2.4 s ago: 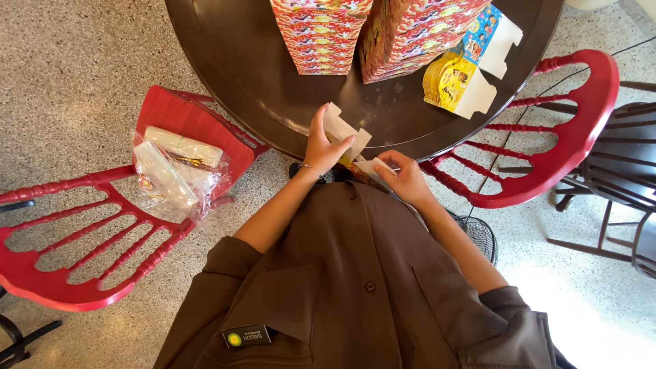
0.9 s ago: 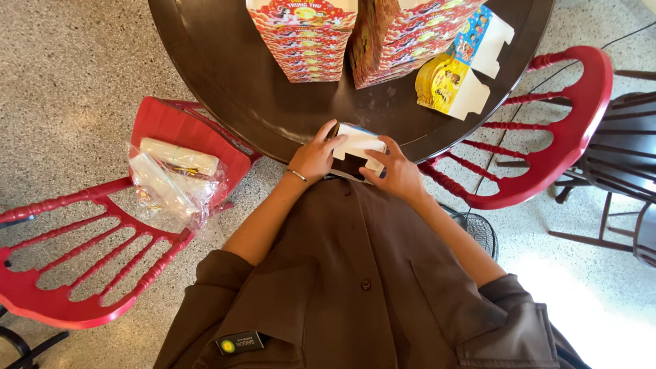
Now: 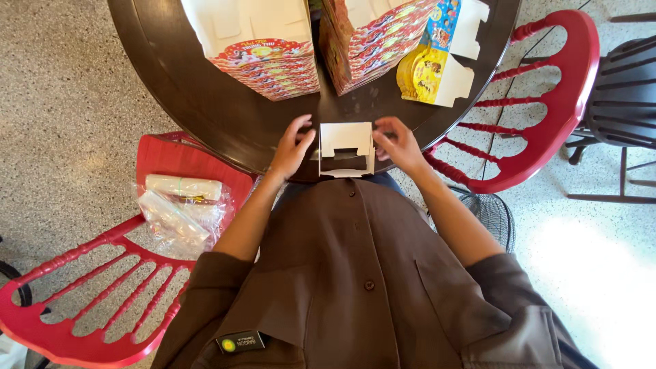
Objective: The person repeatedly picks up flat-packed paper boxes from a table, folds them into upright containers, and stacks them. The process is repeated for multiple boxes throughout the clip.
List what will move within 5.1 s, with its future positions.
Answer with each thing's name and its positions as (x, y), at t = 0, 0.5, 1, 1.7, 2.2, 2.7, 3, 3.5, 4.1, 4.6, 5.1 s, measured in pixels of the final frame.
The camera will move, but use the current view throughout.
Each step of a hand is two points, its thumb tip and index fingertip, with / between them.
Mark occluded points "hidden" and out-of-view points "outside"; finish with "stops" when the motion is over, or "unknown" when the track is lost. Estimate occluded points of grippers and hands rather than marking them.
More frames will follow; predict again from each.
colorful printed paper box: (345, 149) (349, 139) (346, 136) (344, 139) (342, 135) (344, 132) (345, 131) (341, 134) stops
left hand: (315, 134)/(310, 118) (325, 141)/(323, 131) (338, 150)/(316, 126) (331, 146)/(312, 125) (323, 136)/(311, 123) (331, 135)/(310, 109) (327, 126)/(306, 109) (327, 145)/(313, 117) (331, 149)/(312, 120) (333, 144)/(311, 121) (333, 140)/(306, 115)
right hand: (375, 136)/(377, 124) (368, 148)/(370, 156) (372, 138)/(368, 146) (358, 146)/(369, 158) (361, 141)/(376, 150) (363, 132)/(373, 146) (377, 135)/(381, 133) (359, 149)/(359, 146) (350, 139)/(365, 149) (356, 141)/(354, 136) (367, 139)/(387, 119)

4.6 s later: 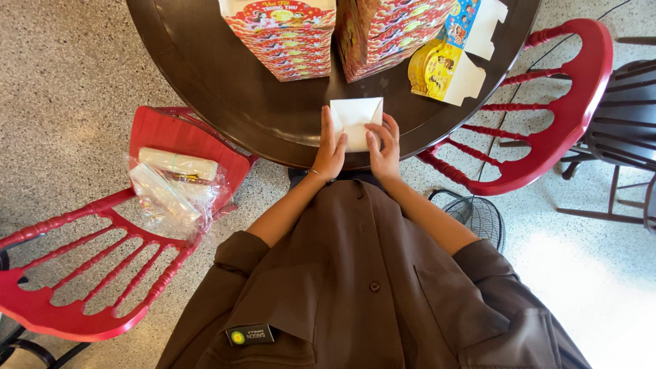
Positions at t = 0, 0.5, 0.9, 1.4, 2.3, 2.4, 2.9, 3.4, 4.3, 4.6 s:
colorful printed paper box: (356, 123) (356, 126) (358, 141) (357, 147) (334, 154) (315, 168) (167, 86) (232, 76) (251, 90) (251, 90)
colorful printed paper box: (459, 50) (459, 50) (459, 50) (459, 50) (459, 50) (459, 50) (459, 50) (459, 50) (448, 72) (451, 66)
left hand: (345, 134)/(326, 108) (347, 130)/(322, 101) (344, 125)/(336, 120) (335, 123)/(330, 116) (300, 149)/(305, 133) (277, 159)/(283, 138) (188, 126)/(185, 113) (233, 99)/(218, 85) (252, 143)/(245, 135) (299, 144)/(295, 136)
right hand: (370, 133)/(368, 128) (381, 132)/(403, 115) (377, 151)/(384, 137) (373, 138)/(383, 133) (368, 144)/(365, 140) (350, 155)/(342, 140) (212, 119)/(199, 115) (246, 134)/(237, 120) (431, 106)/(471, 87) (430, 111)/(461, 90)

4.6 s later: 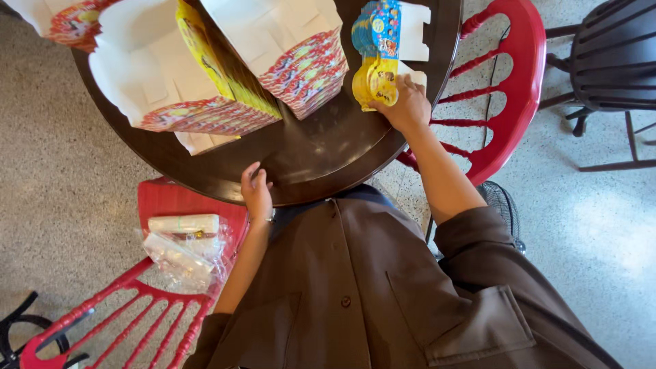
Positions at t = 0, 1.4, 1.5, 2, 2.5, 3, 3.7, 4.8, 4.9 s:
colorful printed paper box: (390, 56) (397, 104) (384, 118) (348, 146) (343, 160) (344, 171) (334, 178) (317, 171) (316, 169)
left hand: (261, 173)/(257, 166) (358, 135)/(365, 120) (366, 134)/(376, 129) (348, 157)/(352, 165) (338, 164)/(331, 160) (309, 173)/(312, 146) (296, 185)/(299, 173) (287, 191)/(273, 161) (285, 189)/(273, 162)
right hand: (373, 107)/(398, 78) (451, 147)/(439, 142) (438, 153)/(426, 147) (342, 155)/(352, 114) (345, 164)/(347, 124) (365, 155)/(340, 136) (369, 172)/(366, 167) (329, 166)/(321, 132) (326, 162)/(319, 129)

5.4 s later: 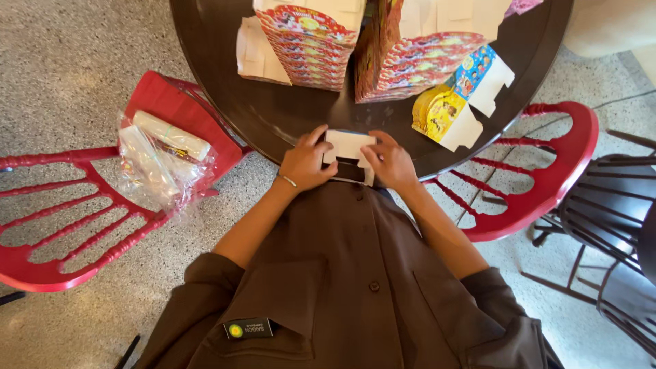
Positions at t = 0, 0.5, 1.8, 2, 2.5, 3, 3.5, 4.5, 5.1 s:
left hand: (331, 167)/(328, 153) (334, 134)/(333, 133) (347, 176)/(325, 132) (314, 147)/(327, 137) (335, 151)/(324, 121) (336, 142)/(325, 119) (334, 144)/(321, 126) (345, 159)/(337, 121) (326, 152)/(314, 129)
right hand: (362, 151)/(365, 147) (359, 140)/(364, 134) (364, 156)/(373, 169) (363, 155)/(374, 168) (354, 159)/(374, 164) (365, 153)/(372, 163) (373, 154)/(379, 163) (371, 152)/(381, 165) (369, 188)/(372, 168)

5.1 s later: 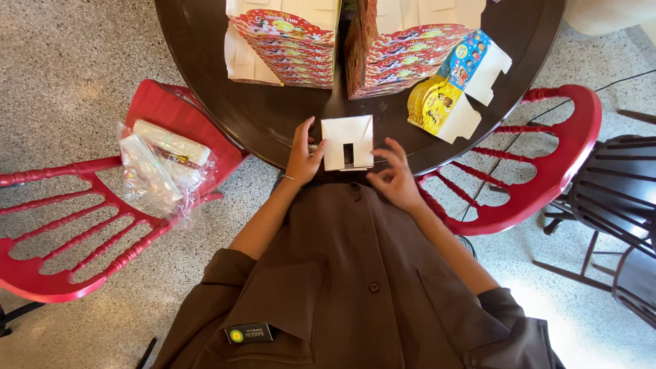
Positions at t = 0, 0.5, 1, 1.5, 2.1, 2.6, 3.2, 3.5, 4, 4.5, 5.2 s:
colorful printed paper box: (347, 142) (345, 142) (342, 144) (345, 151) (365, 162) (353, 162) (316, 161) (300, 163) (268, 162) (200, 129) (235, 35)
left hand: (326, 142)/(312, 119) (334, 152)/(319, 120) (338, 166)/(323, 125) (337, 160)/(325, 127) (344, 139)/(347, 134) (332, 140)/(337, 134) (297, 139)/(306, 136) (285, 139)/(292, 137) (263, 150)/(260, 128) (171, 119)/(185, 94) (251, 96)/(222, 50)
right hand: (370, 176)/(373, 156) (361, 146)/(368, 151) (355, 149)/(365, 144) (356, 148)/(358, 140) (374, 146)/(388, 121) (365, 149)/(371, 121) (334, 155)/(346, 124) (324, 147)/(329, 124) (288, 170)/(306, 142) (240, 144)/(236, 130) (235, 71)/(231, 65)

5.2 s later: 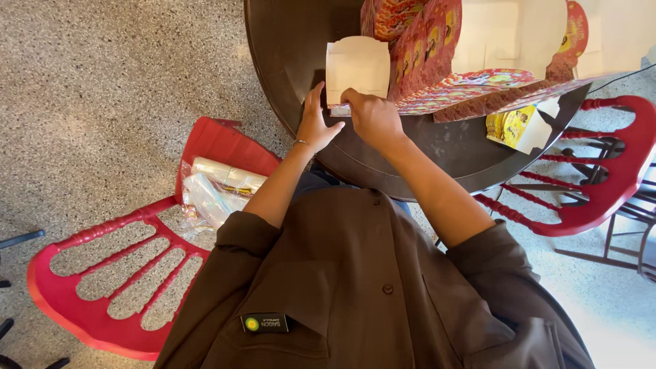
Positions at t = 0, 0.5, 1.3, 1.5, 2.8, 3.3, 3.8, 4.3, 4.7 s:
colorful printed paper box: (358, 74) (360, 80) (367, 88) (396, 93) stops
colorful printed paper box: (524, 125) (524, 125) (524, 125) (524, 125) (551, 113) (569, 147) (462, 178) (439, 215) (424, 204)
left hand: (342, 125)/(320, 82) (342, 127)/(328, 79) (343, 124)/(329, 83) (335, 145)/(322, 118) (451, 157)/(449, 159) (523, 183)/(507, 141) (448, 196)/(433, 159) (409, 233)/(421, 209) (403, 221)/(402, 212)
right hand: (351, 107)/(347, 101) (359, 118)/(354, 114) (354, 125)/(353, 106) (378, 177)/(376, 162) (534, 135)/(535, 128) (570, 198)/(554, 185) (489, 210)/(498, 186) (469, 222)/(470, 200) (454, 199)/(454, 183)

